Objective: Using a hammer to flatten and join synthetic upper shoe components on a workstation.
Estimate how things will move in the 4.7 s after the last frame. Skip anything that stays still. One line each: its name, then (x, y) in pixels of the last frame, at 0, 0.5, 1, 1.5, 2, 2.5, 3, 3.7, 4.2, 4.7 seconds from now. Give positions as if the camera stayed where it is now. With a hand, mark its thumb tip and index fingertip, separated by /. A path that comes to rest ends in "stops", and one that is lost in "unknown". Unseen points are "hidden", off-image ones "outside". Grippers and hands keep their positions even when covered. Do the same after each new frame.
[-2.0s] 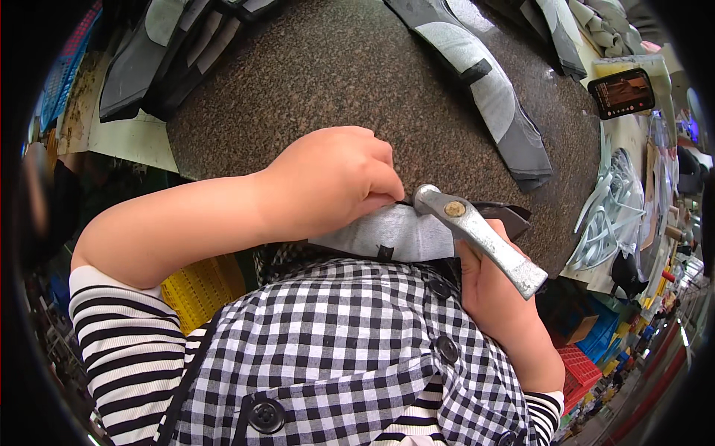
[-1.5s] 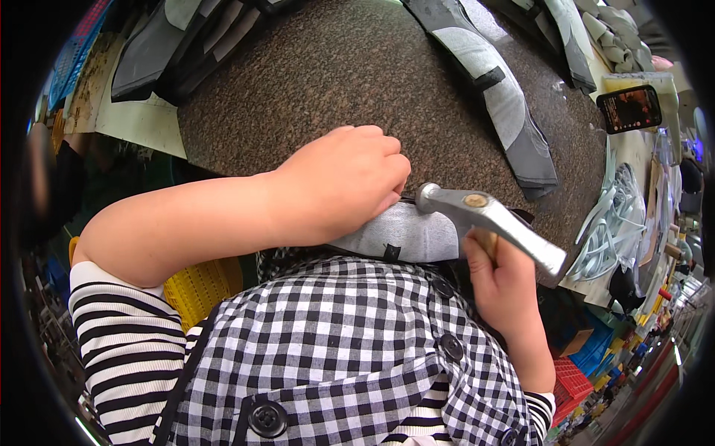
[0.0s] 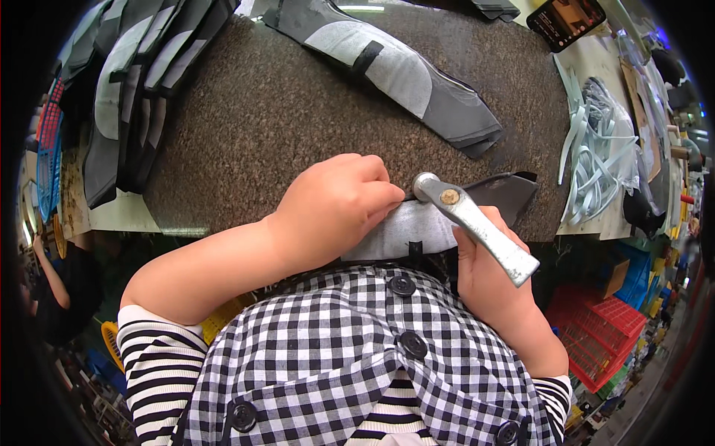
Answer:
hammer with wooden handle: (466, 217) (472, 209) (448, 219) (438, 211) (415, 230) (478, 200) (439, 213) (437, 193) (436, 192) (424, 210)
gray shoe upper with black tab: (411, 231) (417, 226) (406, 235) (401, 235) (394, 240) (445, 221) (430, 216) (431, 216) (426, 214) (424, 218)
left hand: (381, 216)/(396, 194) (380, 229)/(392, 209) (363, 224)/(372, 206) (340, 242)/(350, 227) (320, 229)/(342, 210) (371, 217)/(387, 202) (353, 208)/(363, 188) (353, 217)/(359, 197) (351, 215)/(352, 198) (348, 230)/(358, 199)
right hand: (459, 231)/(462, 218) (458, 228)/(459, 212) (446, 238)/(442, 219) (434, 236)/(430, 218) (427, 239)/(418, 223) (469, 222)/(466, 207) (454, 227)/(441, 210) (436, 209)/(439, 204) (438, 215)/(431, 194) (430, 213)/(430, 204)

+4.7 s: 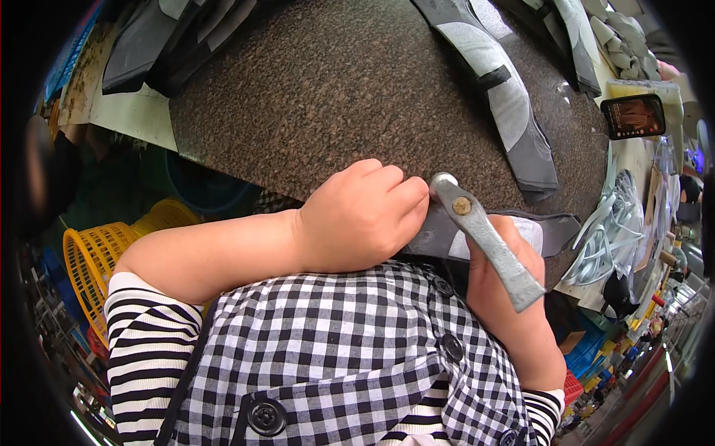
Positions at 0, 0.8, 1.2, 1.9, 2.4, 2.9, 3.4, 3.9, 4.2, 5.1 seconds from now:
hammer with wooden handle: (477, 230) (479, 225) (560, 240) (538, 248) (539, 239) (538, 245) (520, 230) (522, 232) (520, 233) (565, 241)
gray shoe upper with black tab: (475, 236) (476, 235) (407, 193) outside hidden hidden hidden hidden hidden hidden
gray shoe upper with black tab: (498, 78) (498, 78) (498, 78) (498, 78) (496, 83) (472, 220) (421, 196) (452, 207) (451, 214) (425, 205)
left hand: (396, 221)/(419, 196) (398, 224)/(413, 213) (362, 194)/(401, 146) outside (471, 100)/(522, 64) (437, 259)/(468, 198) (330, 105)/(331, 88) (493, 195)/(492, 179) (486, 190)/(478, 179) (493, 197)/(496, 185)
right hand: (480, 234)/(485, 226) (477, 237)/(476, 226) (566, 223)/(560, 220) (552, 226)/(547, 215) (547, 222)/(540, 219) (523, 240)/(535, 216) (499, 215)/(517, 201) (506, 217)/(520, 207) (505, 218)/(518, 211) (551, 248)/(559, 231)

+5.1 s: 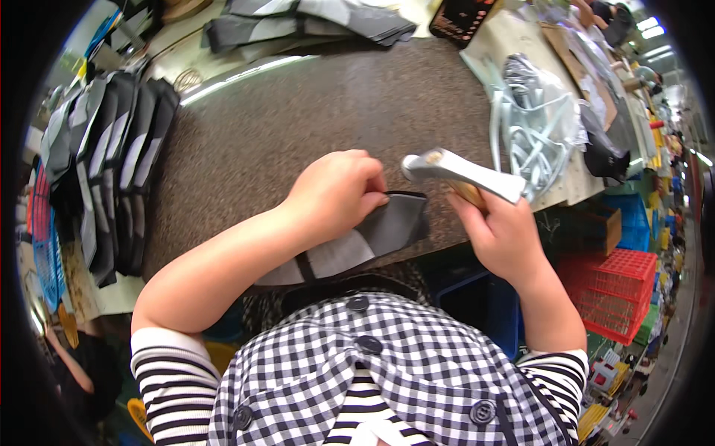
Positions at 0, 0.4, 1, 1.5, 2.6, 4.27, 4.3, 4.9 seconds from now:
hammer with wooden handle: (464, 184) (443, 204) (438, 197) (432, 193) (429, 190) (409, 210) (408, 210) (405, 219)
gray shoe upper with black tab: (318, 251) (311, 254) (310, 258) (313, 261) (312, 258) (326, 278) stops
left hand: (380, 200)/(374, 190) (376, 198)/(376, 192) (368, 204)/(375, 200) (361, 209)/(367, 199) (360, 225)/(367, 208) (333, 249)/(335, 241) (332, 253)/(336, 244) (326, 257)/(323, 245)
right hand: (453, 201)/(452, 181) (442, 224)/(439, 211) (440, 214)/(433, 199) (436, 211)/(432, 200) (433, 210)/(427, 198) (410, 230)/(406, 220) (411, 230)/(405, 221) (405, 240)/(398, 227)

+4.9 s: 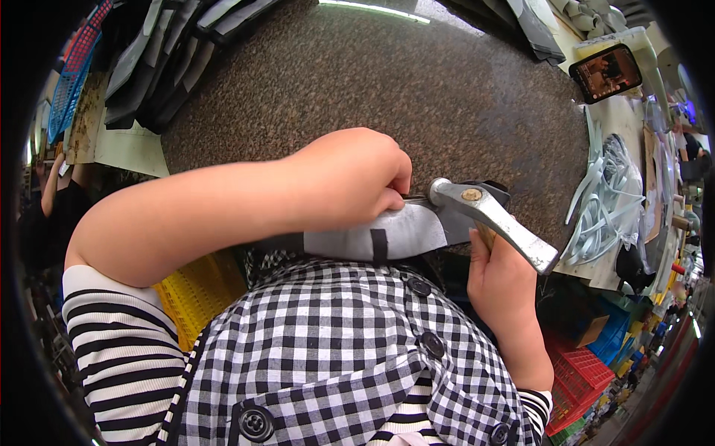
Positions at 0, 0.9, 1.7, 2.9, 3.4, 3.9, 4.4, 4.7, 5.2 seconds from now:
hammer with wooden handle: (487, 216) (471, 226) (451, 217) (505, 213) (498, 193) (503, 201) (466, 204) (465, 205) (446, 211)
gray shoe upper with black tab: (380, 234) (379, 231) (373, 232) (421, 221) (419, 215) (424, 217) (414, 221) (415, 222) (400, 226)
left hand: (390, 210)/(390, 196) (382, 202)/(392, 191) (357, 207)/(365, 197) (396, 204)/(416, 186) (391, 210)/(414, 188) (386, 213)/(405, 192) (376, 206)/(390, 192) (373, 213)/(383, 203) (347, 217)/(358, 201)
right hand: (475, 235)/(477, 220) (458, 242)/(464, 232) (448, 240)/(448, 232) (490, 227)/(495, 211) (486, 221)/(490, 204) (473, 221)/(473, 205) (458, 225)/(455, 206) (454, 229)/(452, 213) (447, 233)/(438, 213)

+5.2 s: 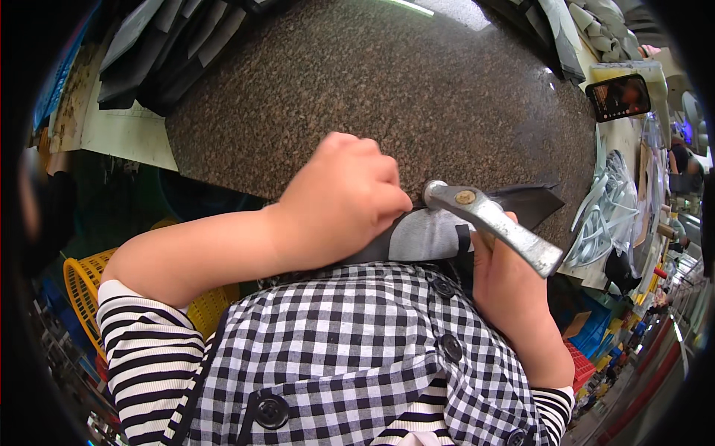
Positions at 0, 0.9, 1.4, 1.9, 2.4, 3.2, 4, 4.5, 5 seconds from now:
hammer with wooden handle: (484, 219) (451, 238) (505, 216) (480, 207) (471, 200) (467, 201) (507, 184) (539, 199) (538, 192)
gray shoe upper with black tab: (445, 232) (434, 235) (475, 229) (466, 222) (465, 221) (460, 221) (445, 198) (383, 150) outside
left hand: (391, 220)/(402, 203) (356, 223)/(380, 202) (395, 203)/(415, 189) (392, 186)/(404, 169) (392, 196)/(402, 176) (380, 215)/(397, 191) (332, 163)/(340, 152) (356, 185)/(392, 111) unknown
right hand: (483, 240)/(477, 220) (465, 247)/(462, 229) (493, 234)/(497, 222) (476, 225)/(482, 215) (474, 221)/(476, 209) (468, 226)/(470, 210) (495, 206)/(500, 187) (557, 163)/(548, 162) (546, 162)/(542, 164)

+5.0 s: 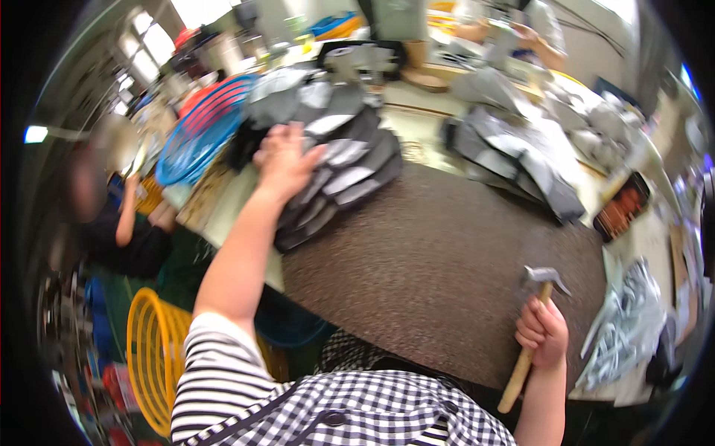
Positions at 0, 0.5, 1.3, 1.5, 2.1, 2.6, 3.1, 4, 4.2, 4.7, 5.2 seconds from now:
hammer with wooden handle: (533, 329) (530, 319) (556, 317) (558, 314) (553, 316) (556, 309) (542, 306) (551, 320) (554, 317) (552, 315) (558, 310)
stack of gray shoe uppers: (516, 162) (523, 168) (509, 231) (504, 226) (488, 222) (489, 214) stops
gray shoe upper with black tab: hidden hidden hidden hidden hidden hidden (503, 215) (455, 315) stops
gray shoe upper with black tab: hidden hidden hidden hidden hidden hidden hidden (500, 205) (495, 205) (496, 208) (521, 216)
left hand: (319, 149)/(291, 124) (498, 188)/(523, 139) (501, 249)/(524, 221) (505, 257)/(518, 229) (511, 254)/(524, 233) (527, 252)/(524, 237) (534, 198)/(532, 192) (525, 240)/(529, 219) (519, 242)/(525, 212) (516, 248)/(529, 216) (535, 218)/(550, 207)
right hand: (538, 303)/(535, 306) (529, 301)/(526, 303) (571, 301)/(556, 296) (580, 294)/(571, 289) (571, 296)/(564, 290) (575, 292)/(566, 287) (551, 290)/(553, 275) (551, 304)/(561, 285) (554, 302)/(563, 285) (558, 296)/(570, 284) (565, 290)/(577, 284)

